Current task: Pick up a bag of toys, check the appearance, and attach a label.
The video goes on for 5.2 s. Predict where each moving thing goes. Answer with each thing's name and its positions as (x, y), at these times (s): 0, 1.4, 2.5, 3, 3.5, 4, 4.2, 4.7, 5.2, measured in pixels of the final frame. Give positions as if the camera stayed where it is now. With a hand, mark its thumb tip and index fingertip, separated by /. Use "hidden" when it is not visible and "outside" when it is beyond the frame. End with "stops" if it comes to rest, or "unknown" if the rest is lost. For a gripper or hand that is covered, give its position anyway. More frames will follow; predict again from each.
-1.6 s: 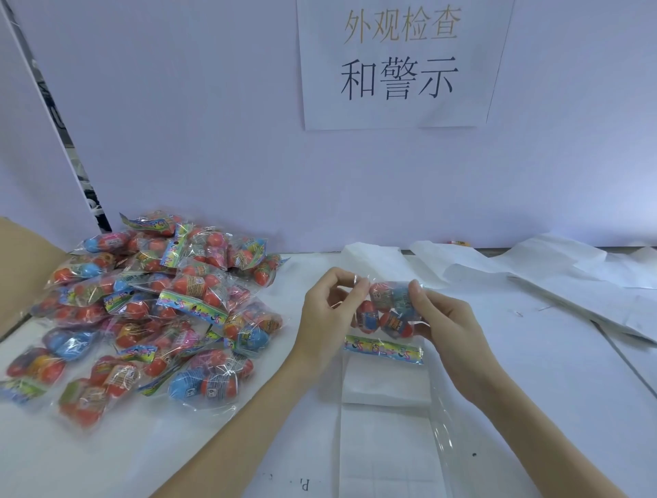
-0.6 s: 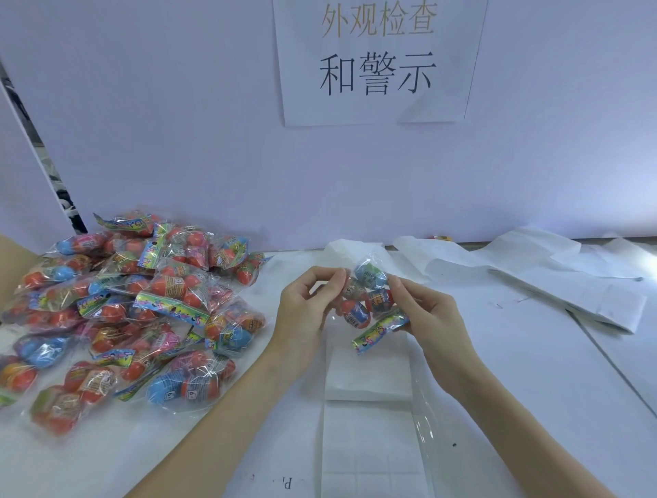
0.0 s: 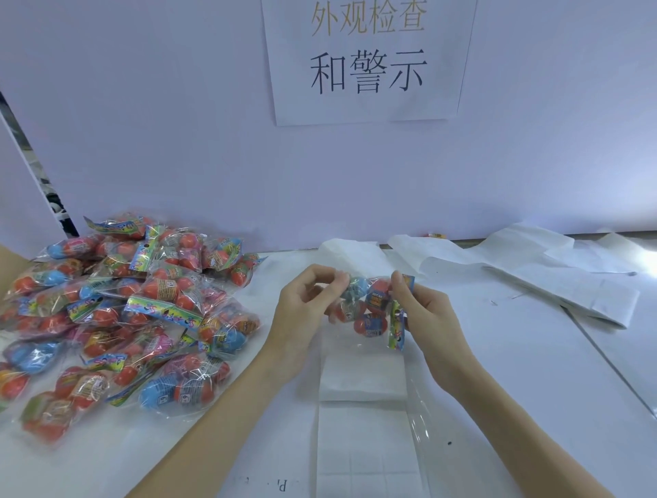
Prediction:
clear bag of red and blue toy eggs: (370, 307) (361, 316) (356, 312) (353, 310) (354, 303) (366, 295) (372, 284) (366, 300) (363, 282)
left hand: (345, 278)/(346, 284) (333, 268)/(341, 279) (336, 272)/(336, 290) (325, 271)/(332, 283) (320, 268)/(329, 279) (326, 262)/(329, 270) (355, 282)/(340, 261) (351, 277)/(358, 275) (324, 267)/(337, 279)
right hand: (395, 272)/(368, 292) (380, 288)/(361, 299) (372, 287)/(363, 309) (379, 282)/(360, 300) (385, 280)/(364, 293) (377, 304)/(377, 280) (391, 293)/(388, 250) (394, 272)/(378, 294) (384, 284)/(378, 287)

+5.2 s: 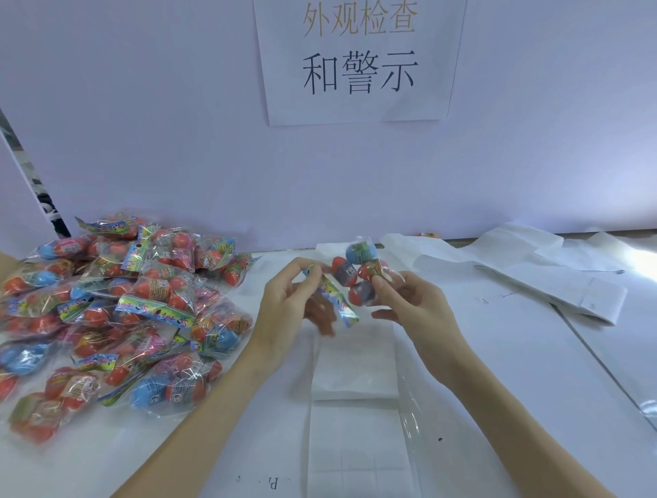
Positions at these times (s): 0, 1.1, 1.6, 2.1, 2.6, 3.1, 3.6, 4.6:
clear bag of red and blue toy eggs: (355, 280) (316, 290) (316, 278) (314, 280) (317, 278) (326, 278) stops
long white strip of warning labels: (355, 370) (350, 358) (354, 325) (360, 308) (356, 320) (353, 317) stops
left hand: (316, 265)/(329, 278) (282, 258)/(288, 251) (306, 258)/(304, 251) (343, 284)/(340, 267) (343, 289)/(331, 274) (338, 286)/(339, 295) stops
right hand: (376, 282)/(370, 285) (353, 334)/(355, 283) (355, 320)/(360, 313) (362, 297)/(380, 278) (365, 298)/(365, 296) (364, 296)/(354, 282) (363, 298)/(351, 290) (369, 302)/(347, 291)

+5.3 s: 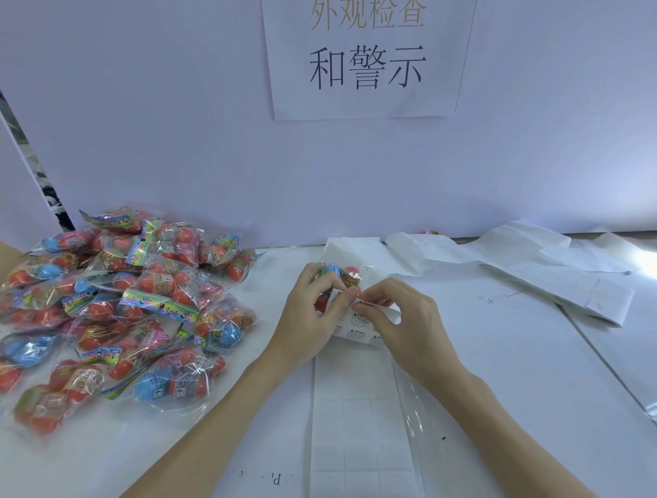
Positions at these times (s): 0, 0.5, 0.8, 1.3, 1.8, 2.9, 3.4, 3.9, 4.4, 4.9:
clear bag of red and blue toy eggs: (337, 278) (335, 278) (334, 276) (334, 277) (334, 277) (335, 289) (335, 289) (331, 270) (335, 268) (351, 268)
long white strip of warning labels: (355, 325) (352, 321) (351, 320) (350, 321) (350, 322) (359, 369) stops
left hand: (353, 287)/(349, 300) (341, 283)/(343, 302) (345, 277)/(345, 298) (342, 279)/(345, 297) (341, 280)/(344, 296) (337, 267)/(333, 244) (330, 265)/(328, 269) (328, 278)/(331, 262) (325, 272)/(328, 258) (338, 290)/(352, 274)
right hand: (359, 305)/(361, 305) (363, 302)/(352, 286) (365, 300)/(353, 285) (363, 300)/(351, 289) (364, 301)/(355, 292) (395, 269)/(398, 246) (401, 272)/(405, 248) (369, 292)/(366, 267) (376, 286)/(379, 258) (382, 280)/(390, 251)

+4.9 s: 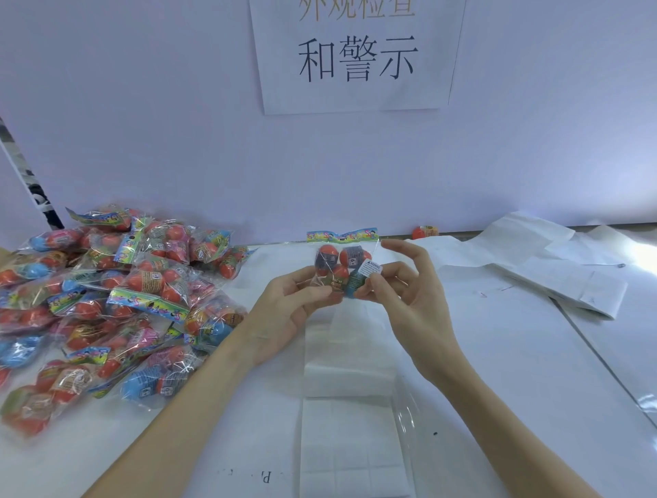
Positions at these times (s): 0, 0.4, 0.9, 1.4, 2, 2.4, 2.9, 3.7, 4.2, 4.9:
clear bag of red and blue toy eggs: (342, 264) (327, 270) (336, 275) (336, 278) (333, 277) (327, 269) (340, 274) hidden hidden hidden
clear bag of red and blue toy eggs: (214, 321) (214, 321) (214, 321) (214, 321) (214, 321) (214, 321) (214, 321) (214, 321) (273, 311) (364, 296)
clear bag of mostly red toy eggs: (153, 285) (153, 285) (153, 285) (153, 285) (153, 285) (153, 285) (153, 285) (153, 285) (162, 286) (203, 318)
left hand: (330, 286)/(343, 269) (332, 277)/(330, 260) (331, 283)/(341, 266) (334, 291)/(345, 269) (344, 292)/(339, 265) (338, 285)/(335, 257) (340, 282)/(341, 263) (315, 275)/(317, 268) (263, 299)/(252, 268) (384, 323)/(366, 260)
right hand: (373, 276)/(381, 245) (368, 282)/(387, 241) (361, 296)/(371, 247) (359, 301)/(364, 251) (359, 277)/(369, 268) (359, 284)/(347, 290) (346, 287)/(360, 304) (478, 234)/(422, 193) (386, 267)/(361, 261) (364, 276)/(347, 278)

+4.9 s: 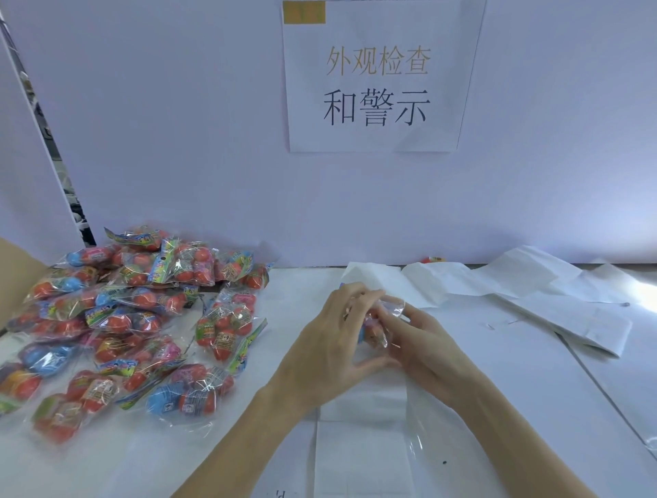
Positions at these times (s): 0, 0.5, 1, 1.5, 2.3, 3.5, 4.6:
clear bag of red and blue toy eggs: (378, 323) (370, 320) (364, 324) (363, 318) (356, 320) (359, 325) (368, 333)
left hand: (396, 350)/(380, 289) (333, 298)/(337, 299) (344, 301)/(348, 312) (334, 295)/(338, 310) (326, 290)/(330, 308) (340, 294)/(343, 295) (347, 297)/(354, 307)
right hand: (378, 304)/(361, 305) (378, 314)/(372, 300) (381, 304)/(368, 299) (399, 293)/(378, 296) (377, 302)/(366, 310) (389, 298)/(365, 295) (382, 299)/(385, 343)

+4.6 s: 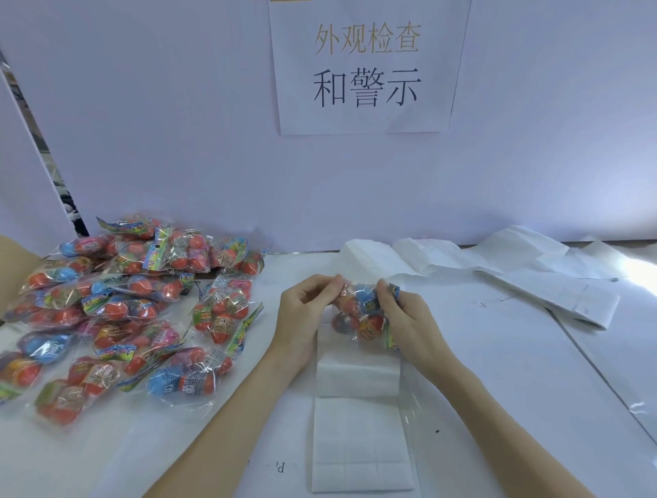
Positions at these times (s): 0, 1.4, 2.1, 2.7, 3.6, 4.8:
clear bag of red and blue toy eggs: (362, 312) (365, 303) (369, 283) (367, 293) (358, 300) (346, 312)
right hand: (376, 279)/(379, 321) (381, 278)/(371, 296) (380, 281)/(373, 278) (395, 271)/(372, 275) (392, 271)/(370, 280) (388, 305)/(365, 291)

